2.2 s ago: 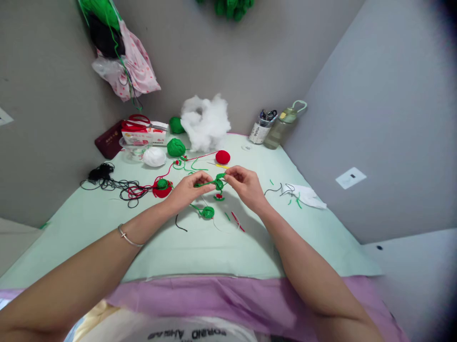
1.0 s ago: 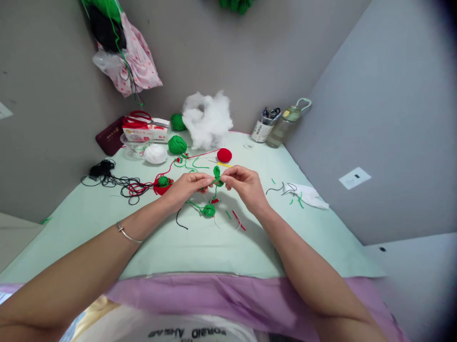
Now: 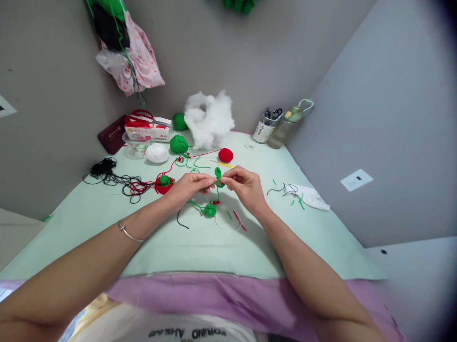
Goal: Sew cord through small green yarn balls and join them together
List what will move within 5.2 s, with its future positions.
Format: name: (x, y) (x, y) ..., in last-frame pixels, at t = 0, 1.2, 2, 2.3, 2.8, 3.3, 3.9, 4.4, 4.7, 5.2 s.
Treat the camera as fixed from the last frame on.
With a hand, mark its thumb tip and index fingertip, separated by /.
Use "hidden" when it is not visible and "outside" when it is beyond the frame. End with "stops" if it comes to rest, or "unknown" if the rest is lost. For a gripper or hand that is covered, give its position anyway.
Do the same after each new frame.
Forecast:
green crochet leaf sprig with cord and red charm: (218, 179) (215, 175) (214, 191) (216, 197) (217, 200) (220, 206) (219, 190) (215, 188) stops
thin sewing needle: hidden hidden hidden hidden (232, 171) hidden hidden hidden (219, 181) hidden
left hand: (219, 181)/(217, 186) (218, 180)/(213, 181) (217, 184)/(217, 183) (219, 188)/(215, 181) (221, 189)/(216, 194) (224, 196)/(216, 201) (220, 189)/(224, 184) (215, 173)/(212, 175) (213, 172)/(210, 175) (213, 175)/(213, 173)
right hand: (220, 177)/(223, 181) (218, 180)/(221, 186) (219, 183)/(213, 177) (217, 184)/(213, 184) (233, 167)/(233, 169) (236, 167)/(237, 172) (235, 170)/(233, 166) (227, 175)/(227, 174) (222, 181)/(220, 182) (224, 180)/(222, 182)

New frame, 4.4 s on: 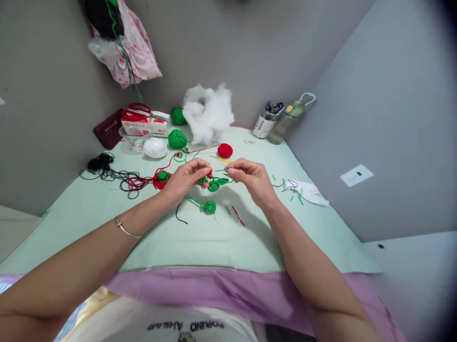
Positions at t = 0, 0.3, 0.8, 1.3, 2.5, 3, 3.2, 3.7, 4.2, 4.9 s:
green crochet leaf sprig with cord and red charm: (214, 183) (212, 182) (214, 181) (217, 185) (218, 189) (218, 189) (218, 191) (218, 189) (215, 190) (213, 194)
left hand: (213, 168)/(211, 171) (212, 167)/(208, 170) (212, 171)/(212, 168) (216, 174)/(216, 175) (217, 180)/(217, 176) (217, 179)/(216, 175) (218, 181)/(217, 177) (217, 178)/(214, 176) (217, 181)/(212, 179) (218, 184)/(212, 184)
right hand: (226, 170)/(226, 170) (221, 176)/(219, 177) (223, 176)/(221, 177) (221, 179)/(219, 181) (229, 174)/(220, 177) (228, 174)/(220, 177) (224, 177)/(218, 180) (229, 170)/(225, 168) (217, 181)/(213, 185) (218, 178)/(212, 182)

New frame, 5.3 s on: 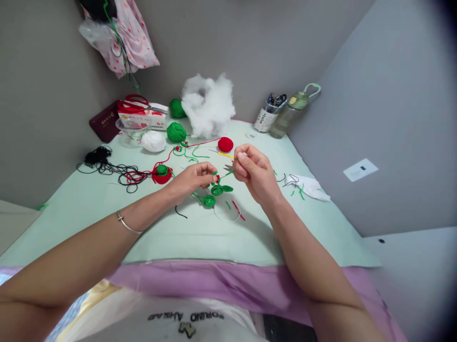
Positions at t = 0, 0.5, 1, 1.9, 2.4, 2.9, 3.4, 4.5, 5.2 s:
green crochet leaf sprig with cord and red charm: (217, 188) (211, 184) (208, 179) (207, 178) (205, 177) (207, 178) (213, 180) (210, 179) (203, 192)
left hand: (221, 178)/(217, 176) (217, 170)/(214, 170) (214, 165)/(211, 165) (212, 161)/(207, 163) (212, 161)/(207, 163) (213, 165)/(209, 164) (215, 170)/(212, 165) (214, 166)/(211, 165) (221, 179)/(219, 183)
right hand: (238, 152)/(238, 158) (236, 156)/(235, 156) (213, 174)/(214, 169) (215, 173)/(215, 177) (215, 175)/(214, 179) (215, 177)/(215, 181) (214, 170)/(215, 176) (222, 165)/(220, 164) (223, 167)/(222, 172)

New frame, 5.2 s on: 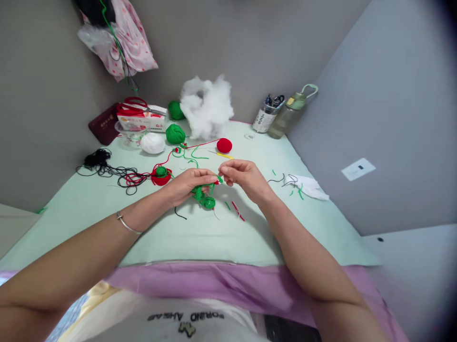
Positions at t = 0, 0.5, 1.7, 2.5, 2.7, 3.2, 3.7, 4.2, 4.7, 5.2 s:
green crochet leaf sprig with cord and red charm: (202, 193) (202, 194) (201, 178) (201, 180) (202, 182) (201, 184) (202, 193) (202, 194) (198, 194) (197, 193)
thin sewing needle: hidden (232, 157) hidden (218, 172) hidden hidden hidden hidden hidden hidden
left hand: (220, 179)/(217, 183) (223, 185)/(220, 187) (213, 171)/(211, 170) (214, 173)/(212, 174) (216, 174)/(212, 176) (216, 174)/(214, 177) (221, 180)/(215, 189) (222, 185)/(215, 191) (219, 180)/(219, 183) (219, 180)/(218, 183)
right hand: (221, 168)/(220, 173) (233, 156)/(237, 160) (223, 173)/(221, 178) (219, 175)/(219, 177) (215, 173)/(220, 176) (217, 171)/(217, 168) (222, 163)/(224, 169) (224, 162)/(228, 165) (231, 167)/(231, 173) (235, 171)/(234, 168)

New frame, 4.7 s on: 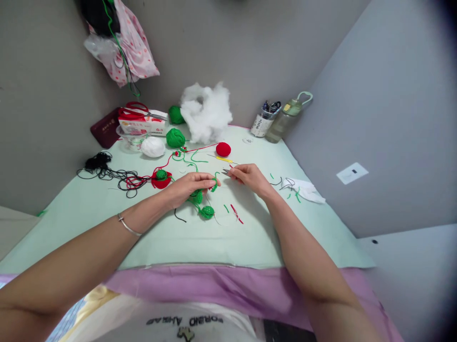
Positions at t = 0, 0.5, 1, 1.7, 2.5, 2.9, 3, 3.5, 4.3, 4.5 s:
green crochet leaf sprig with cord and red charm: (197, 197) (197, 196) (199, 197) (201, 191) (201, 193) (202, 194) (201, 194) (205, 183) stops
orange-handled thread snips: (229, 173) (230, 168) (236, 163) (221, 173) (221, 178) (221, 178) (220, 175) (231, 174) (249, 172) (249, 172)
left hand: (218, 183)/(218, 187) (218, 183)/(217, 186) (219, 187)/(218, 189) (215, 178)/(210, 176) (216, 183)/(209, 179) (217, 183)/(211, 180) (217, 182)/(212, 180) (201, 164)/(199, 159) (164, 180)/(169, 177) unknown
right hand: (230, 170)/(229, 177) (234, 174)/(232, 171) (222, 170)/(224, 174) (219, 174)/(221, 185) (215, 180)/(221, 191) (217, 179)/(221, 190) (219, 175)/(221, 186) (240, 167)/(236, 167) (227, 178)/(224, 179) (226, 181)/(224, 184)

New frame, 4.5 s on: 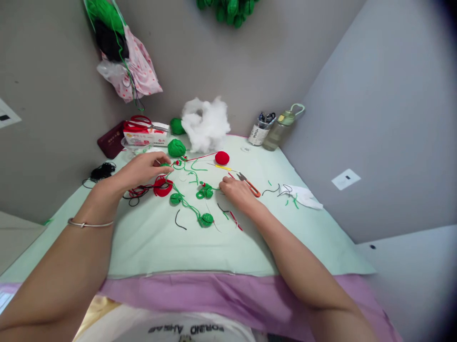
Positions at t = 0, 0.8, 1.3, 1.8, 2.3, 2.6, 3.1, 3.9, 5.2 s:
small green crocheted ball: (176, 199) (186, 184) (188, 183) (165, 211) (172, 166) stops
thin sewing needle: hidden hidden (227, 171) hidden hidden hidden (213, 188) (215, 178) hidden
short green yarn offcut: (216, 189) (223, 176) (226, 171) (215, 174) (215, 174) (215, 174) (215, 174) (215, 174) hidden
right hand: (225, 189)/(223, 192) (231, 181)/(230, 182) (231, 178)/(229, 175) (232, 189)/(230, 194) (226, 185)/(224, 186) (212, 183)/(215, 186) (217, 185)/(218, 184) (220, 177)/(221, 176) (214, 183)/(206, 183)

